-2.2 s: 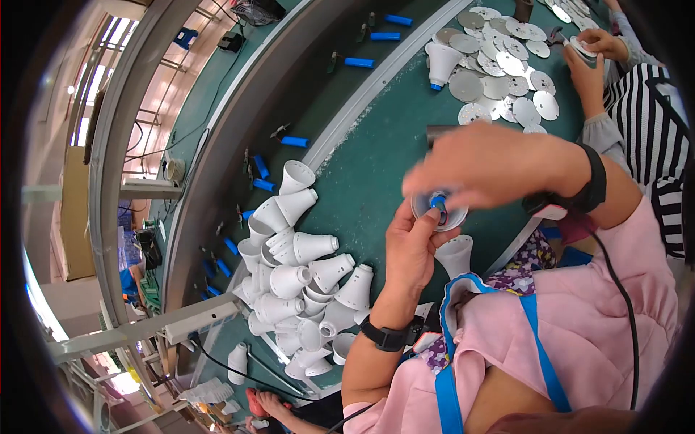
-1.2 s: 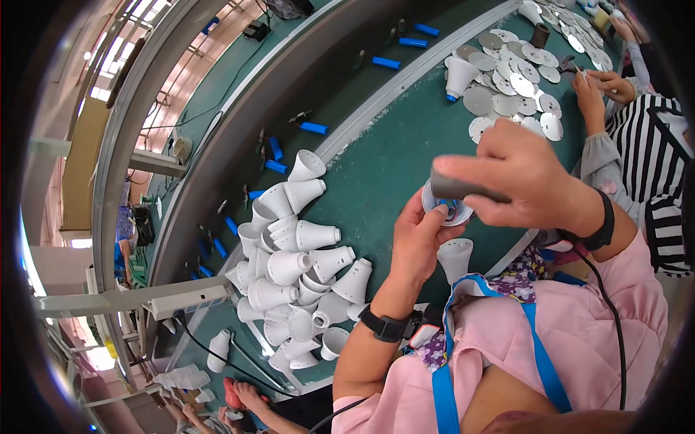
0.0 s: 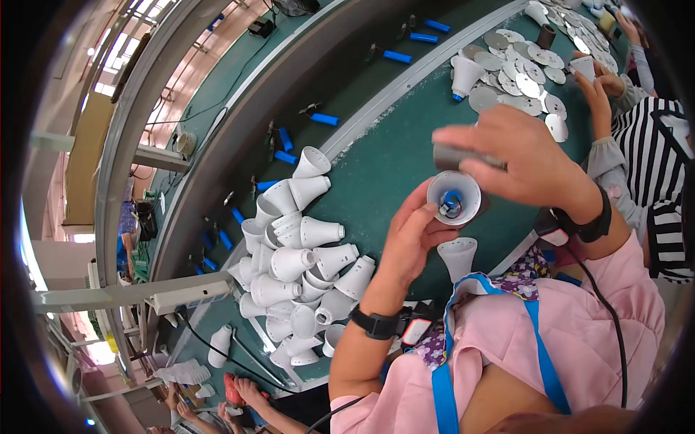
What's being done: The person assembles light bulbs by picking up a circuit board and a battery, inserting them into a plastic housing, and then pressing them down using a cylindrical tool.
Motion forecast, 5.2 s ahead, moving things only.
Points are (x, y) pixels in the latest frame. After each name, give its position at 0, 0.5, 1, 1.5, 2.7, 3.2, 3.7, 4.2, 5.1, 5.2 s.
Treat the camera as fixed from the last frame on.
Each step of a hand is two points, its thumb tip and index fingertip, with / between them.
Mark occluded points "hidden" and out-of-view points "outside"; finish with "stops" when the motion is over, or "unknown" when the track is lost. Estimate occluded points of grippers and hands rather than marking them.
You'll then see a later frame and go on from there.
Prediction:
white plastic bulb housing: (453, 199) (456, 201) (459, 210) (476, 121) (521, 131) (521, 131) hidden hidden hidden hidden
white plastic bulb housing: (457, 258) (457, 258) (457, 258) (457, 258) (457, 258) (460, 238) (454, 256) (451, 246) stops
dark metal cylinder tool: (465, 158) (457, 146) stops
blue battery with circuit board: (286, 157) (286, 157) (267, 127) (393, 185) (491, 242) (494, 233) hidden hidden (480, 263) (481, 261)
blue battery with circuit board: (451, 203) (452, 205) (456, 216) (459, 149) hidden hidden hidden hidden hidden hidden
left hand: (429, 200)/(441, 185) (273, 148)/(268, 155) (275, 147)/(264, 155) (392, 210)/(387, 202) (450, 230)/(449, 225) (478, 261)/(446, 210) (454, 275)/(441, 235) (444, 269)/(436, 232) (441, 261)/(432, 234) (440, 261)/(432, 234)
right hand: (478, 167)/(455, 138) (457, 149)/(450, 129) (462, 227)/(437, 183) (471, 125)/(465, 90) (491, 218)/(484, 228) (502, 238)/(497, 233) (461, 257)/(454, 253) (467, 256)/(459, 256) (465, 252)/(453, 245) (465, 249)/(453, 246)

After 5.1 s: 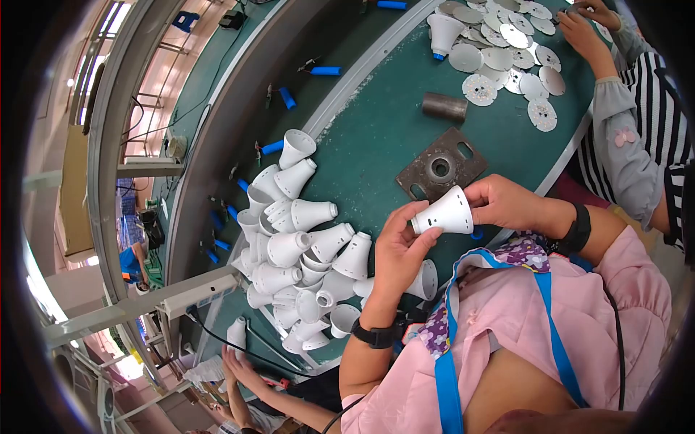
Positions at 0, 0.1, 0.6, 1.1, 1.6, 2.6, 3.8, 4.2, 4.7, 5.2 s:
white plastic bulb housing: (446, 214) (447, 214) (447, 215) (433, 201) (416, 197) (446, 152) (432, 168) (435, 165) (437, 157) (436, 159)
dark metal cylinder tool: (444, 106) (444, 106) (444, 106) (444, 106) (444, 106) (444, 106) (444, 106) (444, 106) (444, 106) (473, 104)
blue battery with circuit board: (477, 232) (477, 231) (478, 230) (459, 222) (453, 202) (450, 157) hidden hidden (441, 167) (442, 167)
left hand: (436, 232)/(425, 204) (436, 232)/(424, 203) (437, 231)/(425, 199) (418, 220)/(408, 199) (388, 212)/(395, 203) (440, 182)/(429, 149) (446, 186)/(434, 162) (439, 167)/(436, 145) stops
right hand: (461, 220)/(448, 213) (461, 218)/(448, 214) (461, 211)/(446, 210) (454, 205)/(434, 202) (452, 218)/(451, 192) (461, 156)/(454, 152) (448, 173)/(440, 162) (442, 169)/(436, 159) (449, 120)/(425, 87) (473, 124)/(441, 69)

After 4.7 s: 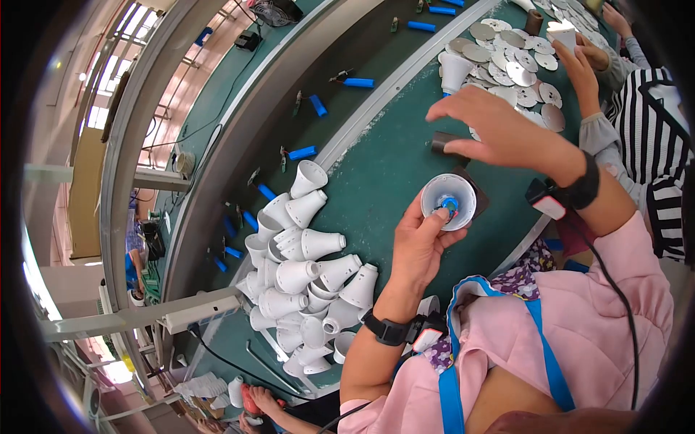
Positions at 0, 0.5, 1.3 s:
dark metal cylinder tool: (448, 144) (484, 155) (459, 203)
left hand: (445, 208)/(442, 185) (446, 209)/(442, 184) (428, 208)/(443, 184)
right hand: (458, 164)/(438, 133) (481, 171)/(457, 123) (476, 211)/(436, 195)

